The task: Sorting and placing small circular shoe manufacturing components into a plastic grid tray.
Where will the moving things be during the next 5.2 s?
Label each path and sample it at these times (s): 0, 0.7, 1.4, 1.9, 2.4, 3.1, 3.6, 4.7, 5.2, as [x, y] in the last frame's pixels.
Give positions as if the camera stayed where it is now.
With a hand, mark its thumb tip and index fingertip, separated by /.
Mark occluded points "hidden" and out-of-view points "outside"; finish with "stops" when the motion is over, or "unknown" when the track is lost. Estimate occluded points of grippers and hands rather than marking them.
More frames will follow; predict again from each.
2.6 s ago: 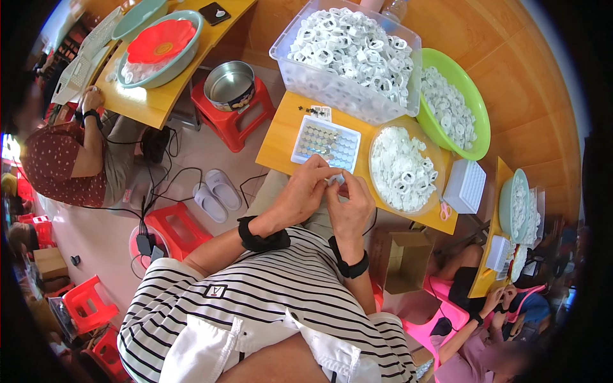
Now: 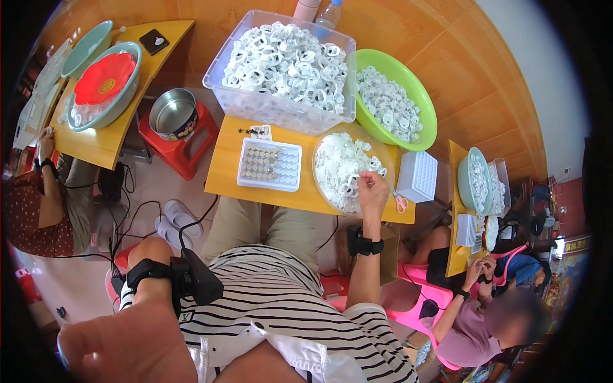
white plastic ring housing: [365, 179] [356, 178] [357, 177] [313, 191] [265, 204] [255, 181] [262, 184] [255, 183] [255, 184]
small button cell module: hidden hidden hidden hidden hidden [275, 173] [280, 174] [287, 178] [272, 179]
right hand: [360, 180]/[362, 175] [362, 179]/[362, 174] [363, 178]/[364, 173] [323, 190]/[325, 175] [281, 191]/[279, 175] [280, 176]/[282, 174] [284, 178]/[284, 174] [292, 181]/[292, 176] [276, 179]/[278, 176]

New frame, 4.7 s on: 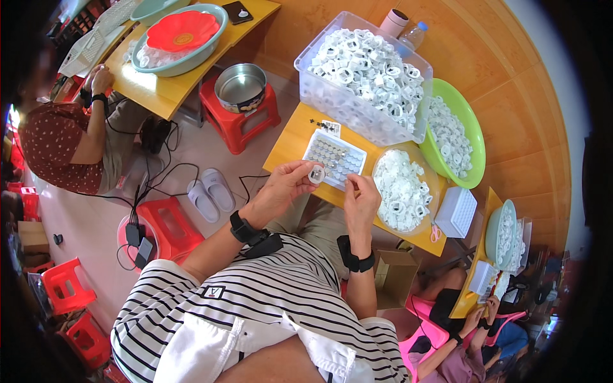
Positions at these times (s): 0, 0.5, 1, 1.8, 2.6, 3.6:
white plastic ring housing: [316, 174] [315, 175] [321, 180] [323, 185] [330, 193] [328, 194]
small button cell module: [346, 178] [330, 175] [324, 180] [323, 185] [330, 193] [328, 194]
left hand: [309, 164]/[321, 167] [307, 165]/[319, 167] [314, 169]/[326, 171] [320, 173]/[330, 175] [327, 184]/[336, 185] [325, 186]/[335, 186]
right hand: [350, 182]/[351, 178] [333, 177]/[336, 174] [331, 183]/[334, 178] [329, 187]/[331, 182] [332, 192]/[341, 189] [329, 193]/[333, 195]

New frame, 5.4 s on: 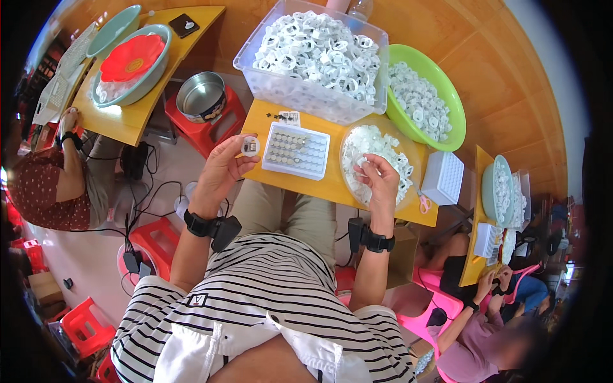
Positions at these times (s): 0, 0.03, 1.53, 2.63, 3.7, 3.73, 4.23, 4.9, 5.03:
white plastic ring housing: [250, 146] [252, 145] [297, 152] [304, 154] [316, 154] [316, 154] [314, 150] [319, 160] [320, 160]
small translucent plastic cap: [362, 162] [362, 161] [312, 153] [316, 151] [319, 154] [319, 153] [316, 149] [320, 160] [321, 160]
small button cell module: [250, 146] [252, 146] [297, 153] hidden hidden hidden hidden hidden hidden
left hand: [237, 138]/[251, 135] [238, 138]/[254, 135] [290, 138]/[303, 144] [303, 148]/[313, 145] [317, 151]/[323, 146] [317, 152]/[323, 146] [314, 146]/[319, 140] [306, 157]/[316, 149] [306, 159]/[314, 151]
right hand: [363, 165]/[364, 157] [363, 165]/[365, 157] [319, 151]/[319, 142] [320, 157]/[320, 146] [322, 153]/[326, 152] [323, 153]/[327, 152] [320, 148]/[325, 148] [325, 156]/[326, 151] [325, 157]/[326, 152]

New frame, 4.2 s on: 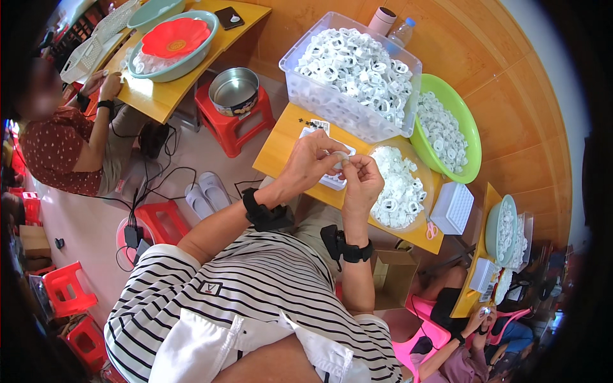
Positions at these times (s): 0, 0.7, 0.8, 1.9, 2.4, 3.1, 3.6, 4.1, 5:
left hand: [341, 156]/[346, 152] [332, 166]/[343, 159] [331, 167]/[340, 161] [334, 164]/[344, 154] [314, 139]/[323, 132] [209, 345]/[294, 356] unknown
right hand: [346, 160]/[350, 160] [349, 168]/[350, 164] [349, 169]/[350, 165] [351, 168]/[354, 164] [468, 142]/[470, 135] [475, 331]/[473, 308] unknown

